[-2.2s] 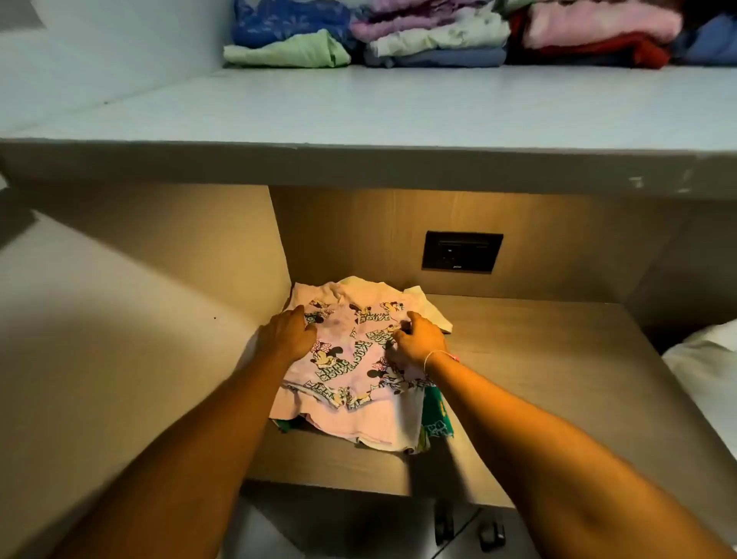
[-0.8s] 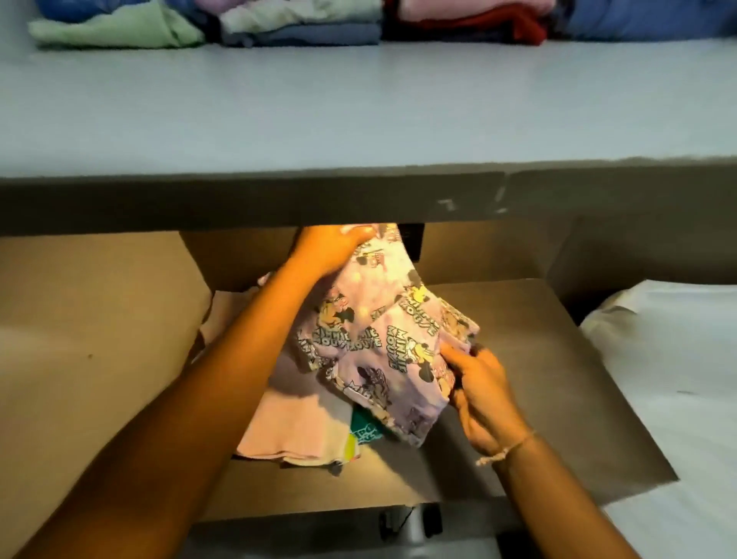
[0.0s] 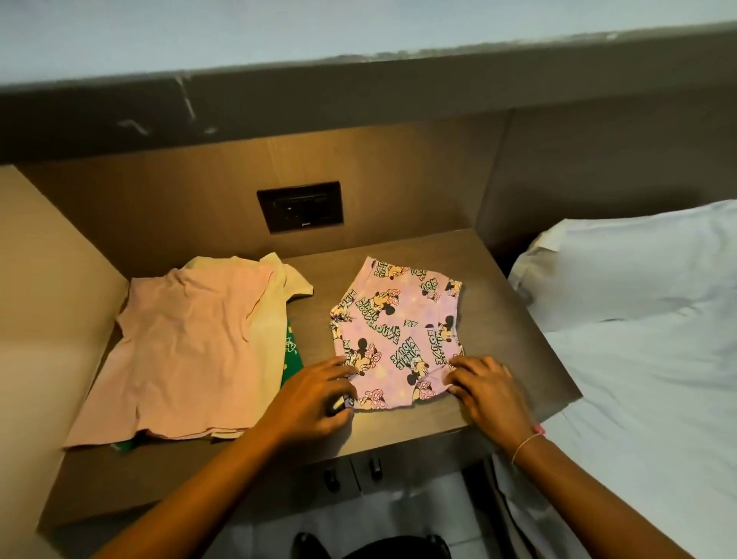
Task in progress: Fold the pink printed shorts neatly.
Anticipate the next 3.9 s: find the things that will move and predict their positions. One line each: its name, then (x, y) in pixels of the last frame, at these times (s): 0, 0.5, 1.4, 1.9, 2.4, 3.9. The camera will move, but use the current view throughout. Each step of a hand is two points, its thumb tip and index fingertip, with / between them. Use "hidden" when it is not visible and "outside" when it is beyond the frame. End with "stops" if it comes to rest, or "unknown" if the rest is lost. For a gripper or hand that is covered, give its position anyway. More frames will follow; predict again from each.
pink Minnie Mouse printed shorts: (397, 337) (411, 367) (394, 353) (391, 355) (386, 364) (495, 330)
left hand: (356, 409)/(357, 399) (384, 303)/(385, 298) (358, 399)/(374, 379) (360, 345)/(361, 358) (361, 377)/(352, 402) (339, 363)/(318, 326)
right hand: (449, 388)/(446, 380) (465, 352)/(466, 351) (436, 403)/(414, 380) (426, 356)/(423, 345) (407, 348)/(411, 320) (426, 316)/(428, 292)

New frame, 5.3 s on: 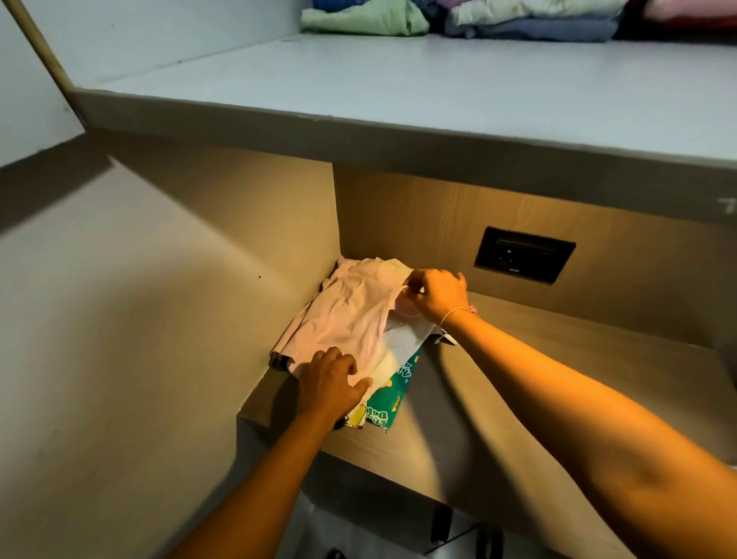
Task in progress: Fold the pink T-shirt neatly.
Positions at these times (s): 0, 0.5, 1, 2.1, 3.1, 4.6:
pink T-shirt with flower print: (346, 313) (349, 312) (381, 294) (557, 464) (548, 446) (541, 444)
left hand: (370, 375)/(354, 370) (365, 363)/(348, 355) (289, 306)/(289, 295) (494, 429)/(484, 391) (433, 507)/(434, 476) (466, 382)/(469, 373)
right hand: (406, 289)/(406, 286) (405, 282)/(411, 282) (484, 244)/(482, 248) (643, 474)/(632, 455) outside (624, 454)/(622, 440)

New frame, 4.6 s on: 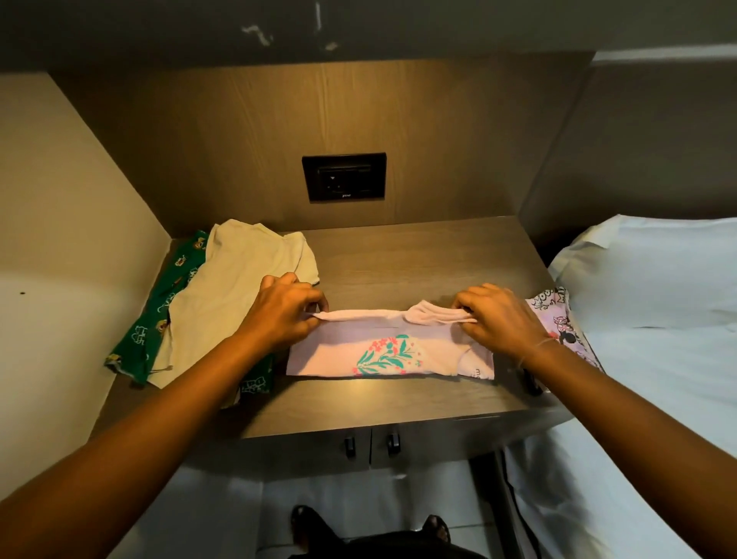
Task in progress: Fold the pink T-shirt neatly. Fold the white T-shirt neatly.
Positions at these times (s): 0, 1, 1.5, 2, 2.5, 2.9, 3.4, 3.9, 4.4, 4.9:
pink T-shirt with flower print: (389, 343) (410, 328) (412, 322) (412, 347) (409, 331) (407, 326) (424, 310) (576, 326) (555, 323) (555, 323)
left hand: (324, 317)/(325, 307) (386, 243)/(391, 238) (385, 367)/(404, 339) (394, 421)/(398, 410) (388, 297)/(387, 298) (395, 323)/(378, 322) (408, 311)/(396, 295) (551, 327)/(523, 291) (539, 350)/(510, 301) (228, 383)/(216, 376)
right hand: (458, 322)/(455, 312) (435, 377)/(445, 375) (435, 425)/(429, 374) (436, 424)/(426, 414) (420, 299)/(432, 308) (413, 327)/(430, 328) (433, 322)/(437, 319) (580, 327)/(598, 310) (567, 332)/(571, 301) (298, 283)/(292, 266)

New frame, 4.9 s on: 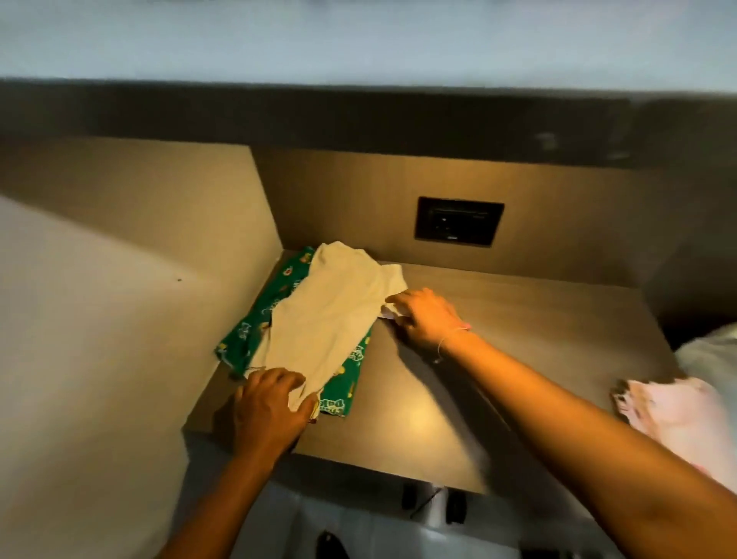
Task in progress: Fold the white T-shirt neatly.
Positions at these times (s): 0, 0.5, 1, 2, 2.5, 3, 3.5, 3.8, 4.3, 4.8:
white T-shirt with colourful print: (328, 317) (312, 293) (304, 304) (473, 381) (471, 391) (465, 414) (472, 399) (465, 386) (465, 382) (462, 393)
left hand: (312, 398)/(302, 387) (236, 352)/(234, 350) (186, 298)/(200, 309) (366, 376)/(375, 368) (373, 421)/(372, 405) (357, 484)/(361, 477) (383, 344)/(390, 341) (398, 338)/(399, 314) (397, 343)/(396, 335) (387, 360)/(391, 340)
right hand: (393, 316)/(389, 297) (370, 261)/(379, 267) (409, 256)/(417, 253) (572, 415)/(593, 399) (559, 451)/(567, 417) (582, 534)/(562, 519) (572, 369)/(575, 366) (542, 367)/(546, 338) (540, 368)/(540, 360) (556, 380)/(542, 361)

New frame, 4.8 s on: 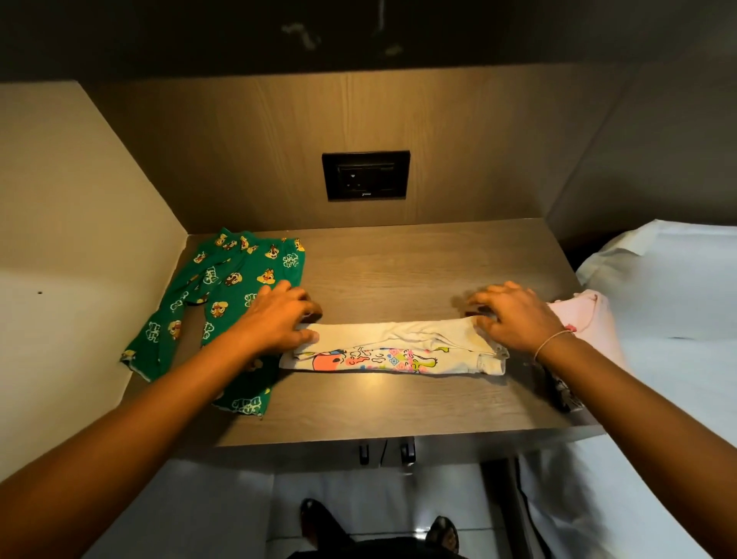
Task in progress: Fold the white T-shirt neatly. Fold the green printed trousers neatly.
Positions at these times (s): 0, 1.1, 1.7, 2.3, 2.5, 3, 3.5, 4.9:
white T-shirt with colourful print: (394, 348) (421, 340) (425, 367) (412, 335) (412, 334) (426, 327) (616, 332) (598, 347)
green printed trousers: (221, 300) (221, 300) (221, 300) (221, 300) (221, 300) (221, 300) (221, 300) (220, 318)
left hand: (318, 332)/(320, 311) (396, 433)/(420, 391) (399, 406)/(403, 407) (389, 302)/(370, 310) (399, 330)/(381, 330) (411, 329)/(400, 310) (589, 333)/(561, 277) (240, 406)/(237, 400)
right hand: (476, 317)/(464, 302) (463, 452)/(457, 402) (469, 423)/(471, 397) (433, 292)/(447, 294) (416, 334)/(432, 334) (434, 336)/(452, 318) (620, 326)/(655, 290) (300, 275)/(293, 266)

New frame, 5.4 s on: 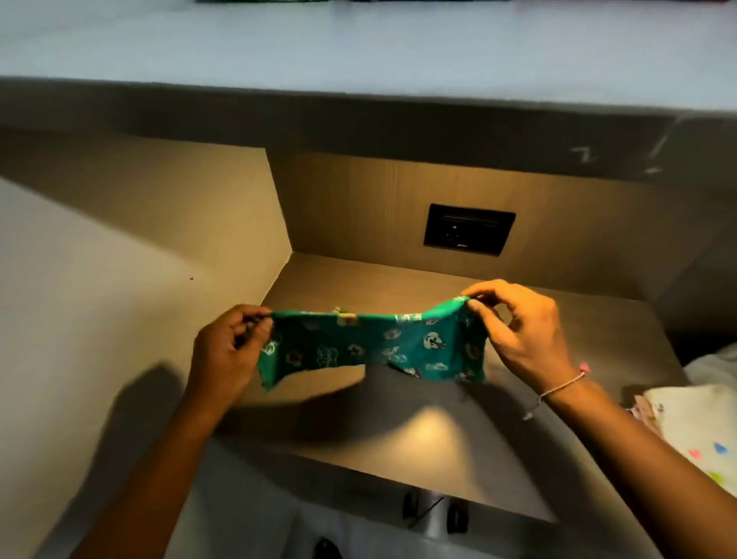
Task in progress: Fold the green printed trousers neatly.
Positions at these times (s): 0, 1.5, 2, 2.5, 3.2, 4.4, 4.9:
green printed trousers: (374, 343) (477, 398) (480, 394) (493, 410) (509, 397) (482, 419) (471, 414)
left hand: (273, 324)/(276, 316) (446, 331)/(456, 309) (373, 451)/(378, 424) (368, 399)/(370, 402) (476, 313)/(462, 292) (445, 482)/(451, 472) (450, 360)/(447, 368)
right hand: (471, 302)/(465, 296) (538, 437)/(550, 400) (531, 508)/(530, 475) (548, 523)/(538, 513) (574, 423)/(584, 403) (517, 521)/(500, 487) (484, 360)/(485, 345)

